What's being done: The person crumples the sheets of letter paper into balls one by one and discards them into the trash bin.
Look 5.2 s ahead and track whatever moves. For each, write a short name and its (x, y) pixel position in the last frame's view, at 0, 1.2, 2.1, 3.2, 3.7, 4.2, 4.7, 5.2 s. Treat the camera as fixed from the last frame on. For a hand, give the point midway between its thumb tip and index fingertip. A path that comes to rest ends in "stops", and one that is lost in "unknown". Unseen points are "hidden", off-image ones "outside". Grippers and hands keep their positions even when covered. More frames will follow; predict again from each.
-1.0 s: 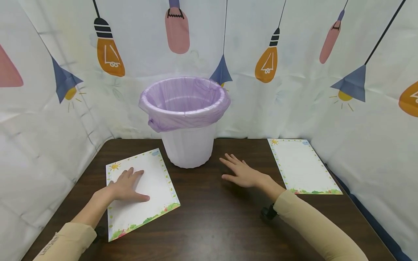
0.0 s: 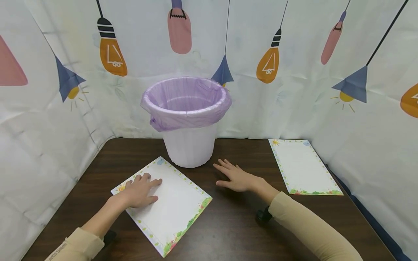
white letter paper with colorful border: (162, 202) (196, 202) (207, 199) (212, 193) (214, 191) (216, 194) (215, 191) (211, 193)
left hand: (151, 192) (178, 202) (189, 205) (183, 198) (172, 186) (172, 184) (174, 181) (180, 181)

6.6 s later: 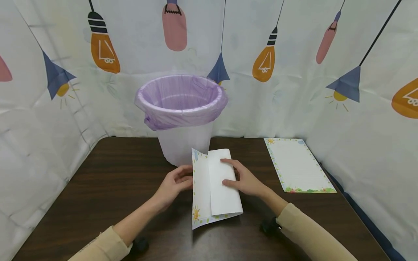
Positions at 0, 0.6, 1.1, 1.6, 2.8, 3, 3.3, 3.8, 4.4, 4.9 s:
left hand: (189, 176) (199, 179) (197, 178) (195, 178) (202, 182) (202, 190) (199, 196) (200, 189) (197, 172) (200, 176)
right hand: (215, 173) (209, 166) (209, 164) (209, 183) (211, 183) (212, 178) (212, 172) (209, 177) stops

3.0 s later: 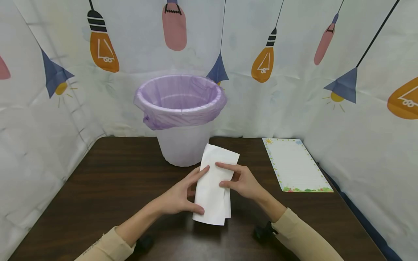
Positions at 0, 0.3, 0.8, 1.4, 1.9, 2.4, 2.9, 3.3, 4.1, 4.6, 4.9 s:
white letter paper with colorful border: (214, 184) (215, 180) (212, 182) (213, 182) (212, 186) (214, 186) (206, 179) (204, 173) (206, 170) (210, 169) (212, 169)
left hand: (201, 189) (198, 195) (199, 188) (196, 172) (199, 175) (204, 175) (197, 165) (193, 158) (197, 161) (199, 164) (201, 172)
right hand: (211, 177) (212, 172) (208, 176) (206, 176) (207, 179) (209, 176) (208, 176) (200, 187) (201, 177) (208, 172) (210, 171)

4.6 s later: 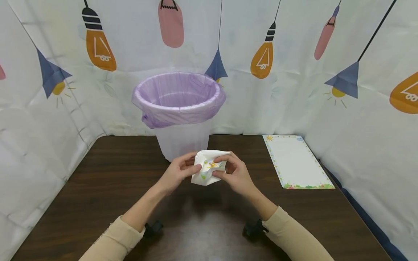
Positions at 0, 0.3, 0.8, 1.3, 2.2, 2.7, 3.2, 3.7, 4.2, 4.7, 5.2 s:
white letter paper with colorful border: (209, 167) (211, 167) (211, 170) (213, 163) (210, 159) (206, 156) (209, 162) (204, 165) (207, 167) stops
left hand: (198, 163) (200, 170) (203, 174) (200, 166) (195, 156) (194, 153) (205, 159) (197, 157) (200, 159) (200, 160) (204, 168)
right hand: (207, 170) (209, 169) (211, 171) (214, 156) (211, 161) (206, 162) (205, 162) (202, 173) (203, 174) (206, 172) (209, 168)

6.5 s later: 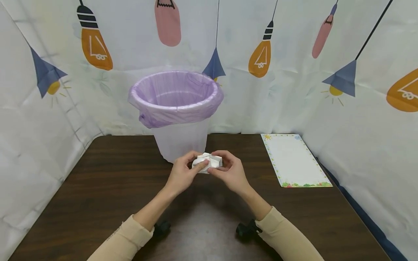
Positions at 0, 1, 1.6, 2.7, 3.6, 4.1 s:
right hand: (203, 164) (209, 161) (205, 163) (207, 172) (210, 162) (210, 164)

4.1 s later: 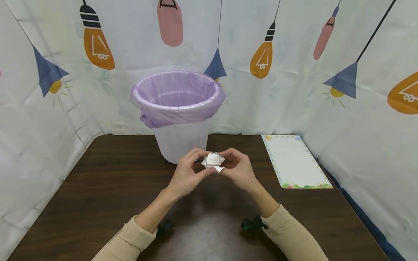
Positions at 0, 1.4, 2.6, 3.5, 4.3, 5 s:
white letter paper with colorful border: (213, 162) (207, 151) (223, 127) (214, 98) (205, 81) hidden
left hand: (208, 165) (200, 150) (140, 102) (124, 89) (128, 90) (128, 90)
right hand: (210, 164) (204, 155) (218, 128) (209, 97) (197, 81) (195, 76)

